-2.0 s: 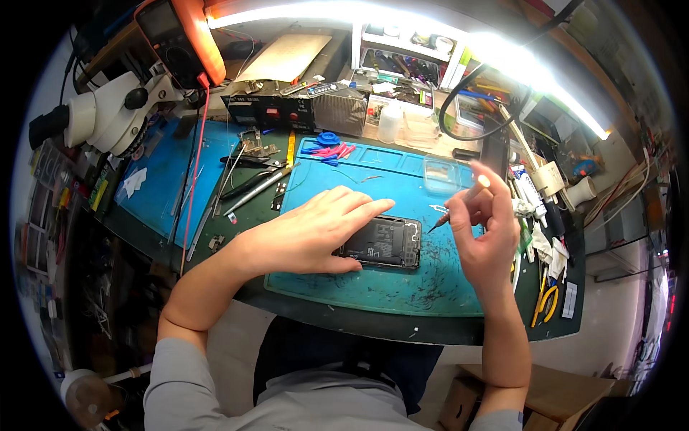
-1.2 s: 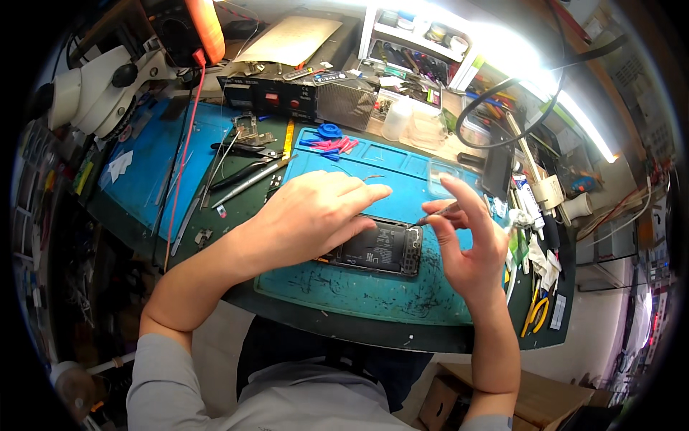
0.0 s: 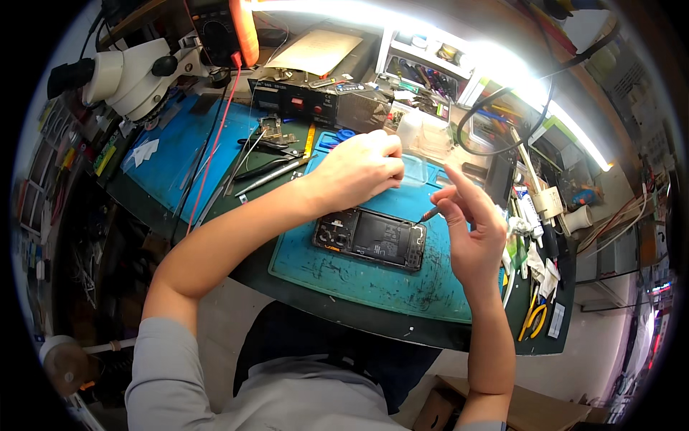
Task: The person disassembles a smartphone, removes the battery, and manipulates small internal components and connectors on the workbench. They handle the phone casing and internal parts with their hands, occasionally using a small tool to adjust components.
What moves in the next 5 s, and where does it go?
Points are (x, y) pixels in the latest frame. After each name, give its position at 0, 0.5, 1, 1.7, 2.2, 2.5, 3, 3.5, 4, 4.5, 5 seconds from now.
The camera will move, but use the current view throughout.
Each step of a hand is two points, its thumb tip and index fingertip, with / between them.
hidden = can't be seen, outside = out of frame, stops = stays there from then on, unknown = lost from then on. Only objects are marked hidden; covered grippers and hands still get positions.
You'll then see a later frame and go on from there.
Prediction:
left hand: (396, 186)/(394, 177) (430, 220)/(448, 175) (427, 220)/(442, 191) (424, 230)/(433, 200) (405, 185)/(408, 179) (400, 181)/(406, 173) (443, 222)/(442, 207) (442, 224)/(451, 196) (445, 229)/(451, 200) (431, 221)/(440, 197) (441, 226)/(448, 198)
right hand: (443, 199)/(445, 166) (430, 203)/(446, 161) (440, 203)/(442, 159) (440, 204)/(451, 158) (453, 201)/(470, 160) (449, 205)/(460, 165) (441, 203)/(455, 167) (456, 204)/(459, 162) (454, 208)/(457, 166) (451, 204)/(454, 158) (445, 205)/(455, 158)

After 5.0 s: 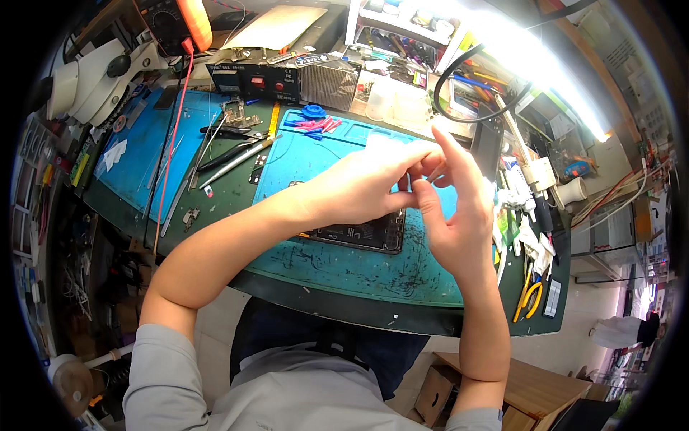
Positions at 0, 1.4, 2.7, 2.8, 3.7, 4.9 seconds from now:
precision screwdriver: (424, 179) (427, 202) (422, 197) (419, 202) (420, 199) (425, 206)
left hand: (422, 203)/(429, 171) (390, 217)/(398, 204) (417, 220)/(428, 192) (425, 221)/(444, 179) (425, 217)/(422, 190) (424, 216)/(431, 184)
right hand: (424, 180)/(432, 125) (429, 194)/(444, 145) (415, 203)/(423, 163) (419, 201)/(428, 164) (429, 195)/(424, 145) (425, 200)/(432, 155)

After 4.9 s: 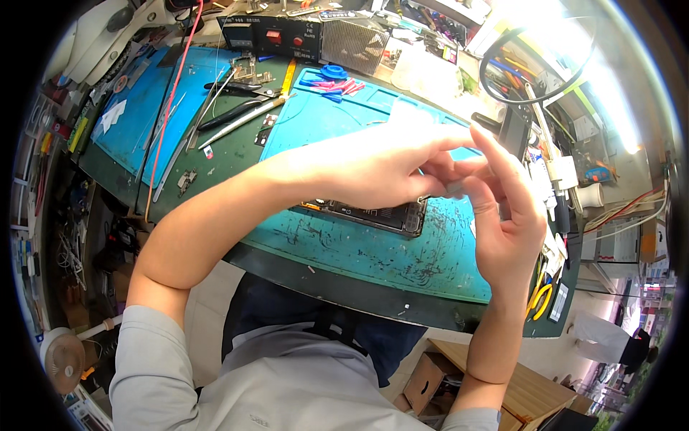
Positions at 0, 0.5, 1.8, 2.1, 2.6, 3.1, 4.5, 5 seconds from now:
precision screwdriver: (455, 187) (446, 184) (450, 193) (448, 196) (448, 196) (446, 206) (452, 192) (453, 199)
left hand: (452, 198)/(461, 164) (443, 203)/(451, 167) (407, 131)/(407, 120) (424, 164)/(430, 152) (435, 210)/(426, 199) (440, 221)/(454, 185) (434, 220)/(448, 181) (428, 225)/(427, 194)
right hand: (455, 180)/(470, 130) (460, 179)/(471, 119) (455, 182)/(467, 128) (454, 186)/(457, 138) (452, 188)/(460, 139) (442, 203)/(450, 154) (449, 196)/(463, 134) (456, 189)/(472, 131)

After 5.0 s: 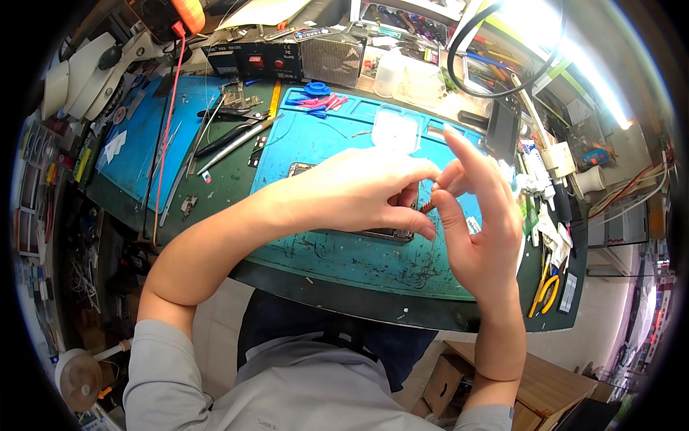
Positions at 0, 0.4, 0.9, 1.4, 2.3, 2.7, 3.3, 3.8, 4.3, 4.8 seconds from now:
precision screwdriver: (435, 200) (459, 191) (426, 215) (429, 224) (431, 221) (435, 220) (463, 209) (439, 219) (424, 227) (423, 218)
left hand: (418, 228)/(415, 197) (407, 194)/(403, 180) (391, 137)/(398, 122) (432, 233)/(450, 187) (421, 236)/(449, 179) (426, 247)/(435, 207) (407, 228)/(402, 212) (394, 140)/(405, 127) (413, 230)/(450, 182) (420, 241)/(453, 178)
right hand: (439, 189)/(445, 131) (454, 183)/(470, 126) (422, 207)/(420, 153) (429, 224)/(417, 183) (434, 221)/(435, 158) (431, 223)/(431, 166) (464, 204)/(491, 147) (435, 214)/(448, 162) (414, 227)/(419, 176) (424, 217)/(418, 163)

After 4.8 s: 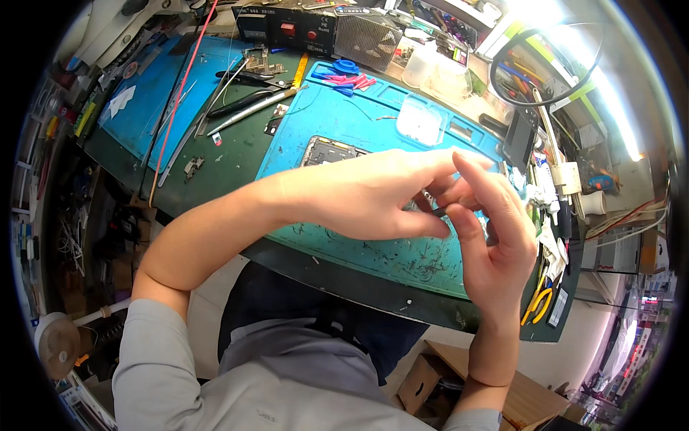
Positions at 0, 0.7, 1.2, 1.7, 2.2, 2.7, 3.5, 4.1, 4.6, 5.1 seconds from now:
opened black smartphone: (339, 154) (339, 154) (339, 154) (339, 154) (339, 154) (395, 191) (388, 149) (402, 170) (405, 173) (409, 177)
precision screwdriver: (448, 210) (448, 213) (443, 212) (466, 211) (495, 195) (472, 171) hidden hidden hidden (511, 189)
metal SIM eject pin: (459, 171) (459, 171) (459, 171) (459, 171) (459, 171) (459, 171) (459, 159) (458, 145) (448, 148) (453, 150)
left hand: (437, 234)/(476, 177) (430, 238)/(451, 198) (429, 226)/(470, 175) (420, 237)/(419, 210) (417, 120)/(425, 110) (367, 225)/(423, 164) (375, 200)/(418, 105) (375, 216)/(429, 123) (376, 215)/(432, 127) (381, 216)/(437, 129)
right hand: (447, 210)/(453, 155) (440, 214)/(456, 156) (438, 214)/(456, 156) (461, 208)/(491, 155) (510, 181)/(540, 144) (468, 190)/(474, 183) (447, 175)/(450, 163) (451, 158)/(454, 141) (444, 158)/(447, 142) (449, 157)/(454, 139)

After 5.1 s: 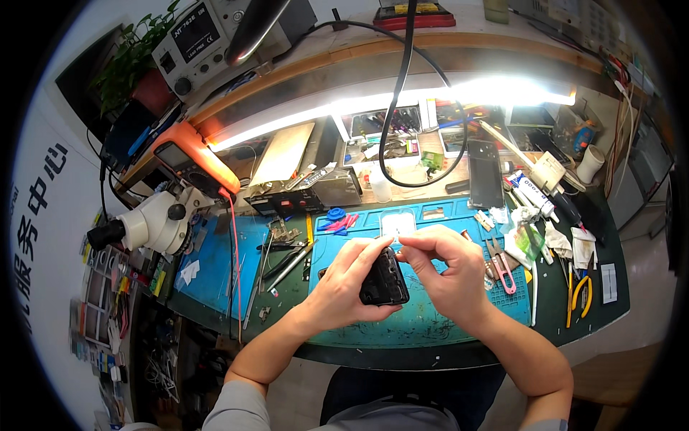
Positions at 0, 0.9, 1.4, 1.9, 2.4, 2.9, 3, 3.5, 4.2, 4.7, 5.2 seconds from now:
opened black smartphone: (379, 281) (362, 278) (358, 282) (361, 291) (355, 286) (354, 284) (352, 284) (346, 278) (329, 258) (335, 256) (337, 258)
metal SIM eject pin: (397, 251) (437, 252) hidden hidden hidden hidden hidden hidden hidden (435, 250) (435, 250)
small SIM card tray: hidden hidden hidden (404, 275) (402, 262) (419, 231) (411, 222) (399, 216) (386, 228) stops
left hand: (393, 306)/(392, 237) (389, 298)/(391, 235) (390, 302)/(394, 239) (392, 313)/(405, 254) (389, 307)/(397, 246) (390, 305)/(393, 244) (390, 303)/(391, 242) (388, 296)/(383, 233) (353, 245)/(322, 201) (343, 236)/(333, 220) (343, 237)/(333, 224)
right hand: (406, 252)/(401, 240) (439, 239)/(441, 236) (404, 272)/(407, 258) (404, 282)/(416, 273) (405, 269)/(404, 259) (426, 237)/(421, 226) (419, 227)/(414, 218) (408, 211)/(409, 206) (432, 257)/(437, 251) (484, 283)/(491, 276) (504, 246)/(510, 243)

